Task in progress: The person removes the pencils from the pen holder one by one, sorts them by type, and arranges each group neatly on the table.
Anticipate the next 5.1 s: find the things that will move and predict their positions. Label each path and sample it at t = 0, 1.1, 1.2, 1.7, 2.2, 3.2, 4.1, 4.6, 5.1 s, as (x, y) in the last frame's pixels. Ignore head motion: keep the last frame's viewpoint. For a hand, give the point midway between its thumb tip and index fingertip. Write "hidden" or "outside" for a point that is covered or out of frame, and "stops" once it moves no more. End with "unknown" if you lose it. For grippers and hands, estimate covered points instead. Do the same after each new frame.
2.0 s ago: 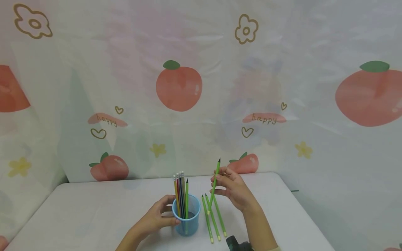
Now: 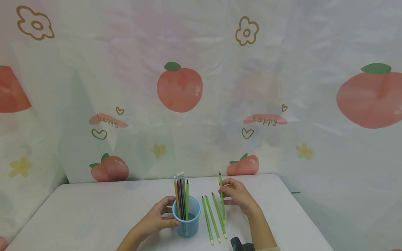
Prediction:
green pencil: (222, 198) (224, 204) (224, 205) (224, 209) (225, 212) (222, 220) stops
right hand: (228, 186) (228, 192) (228, 192) (228, 196) (228, 199) (219, 193) (197, 191) (196, 194) (198, 194)

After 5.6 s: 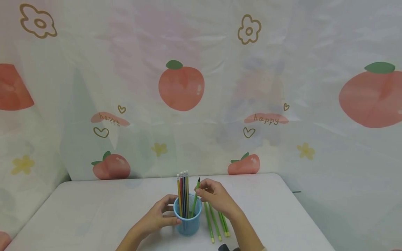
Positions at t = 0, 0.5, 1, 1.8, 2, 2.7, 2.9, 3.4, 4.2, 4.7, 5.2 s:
green pencil: (195, 201) (199, 196) (203, 190) (210, 185) (212, 185) (217, 184) (217, 184) (221, 185) (227, 191) (230, 197) (231, 201)
right hand: (204, 189) (210, 185) (215, 181) (220, 176) (221, 175) (223, 173) (223, 172) (225, 174) (231, 180) (233, 182) (233, 187)

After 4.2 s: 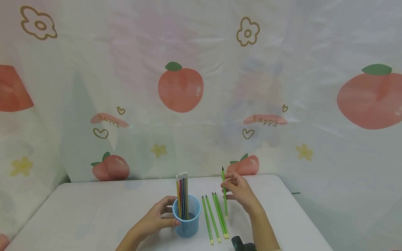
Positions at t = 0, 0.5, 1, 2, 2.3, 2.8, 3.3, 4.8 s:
green pencil: (225, 192) (228, 198) (229, 202) (224, 226) stops
left hand: (188, 208) (188, 208) (187, 208) (188, 208) (188, 207) (187, 207) (185, 206) (186, 192)
right hand: (230, 181) (232, 184) (233, 188) (231, 197) (226, 194) (203, 206) (196, 209) (195, 207)

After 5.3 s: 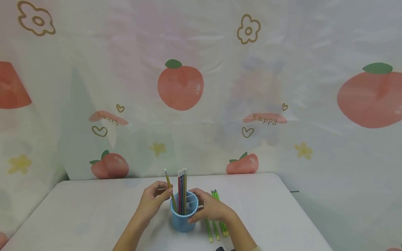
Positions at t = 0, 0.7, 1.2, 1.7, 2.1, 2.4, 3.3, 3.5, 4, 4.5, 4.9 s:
gold pencil with white eraser: (171, 191) (165, 186) (158, 182) (153, 184) (155, 188) (154, 193) (154, 206) (153, 209) (153, 213) (154, 216) (154, 220)
left hand: (179, 188) (172, 182) (166, 177) (162, 176) (163, 179) (163, 183) (163, 193) (163, 196) (163, 200) (162, 202) (163, 198)

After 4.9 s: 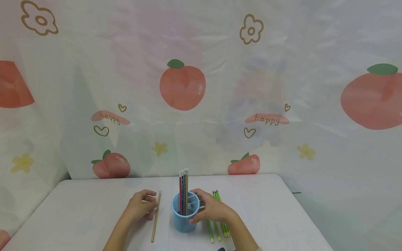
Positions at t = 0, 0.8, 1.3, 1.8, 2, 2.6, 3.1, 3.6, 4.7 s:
red pencil with white eraser: (180, 195) (180, 195) (180, 195) (180, 195) (181, 195) (179, 194) (177, 192) (175, 189) (166, 189)
left hand: (165, 198) (176, 187) (185, 191) (187, 192) (188, 193) (187, 192) (185, 188) (182, 185) (175, 180)

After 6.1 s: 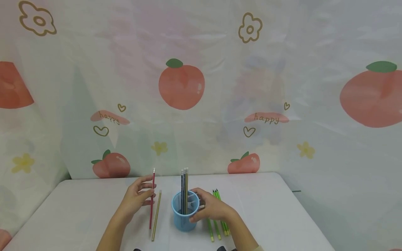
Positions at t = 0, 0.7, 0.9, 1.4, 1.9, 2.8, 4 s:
red pencil with white eraser: (152, 199) (150, 207) (151, 208) (149, 212) (154, 221) stops
left hand: (161, 183) (160, 192) (160, 194) (160, 198) (160, 197) (176, 188) (190, 195)

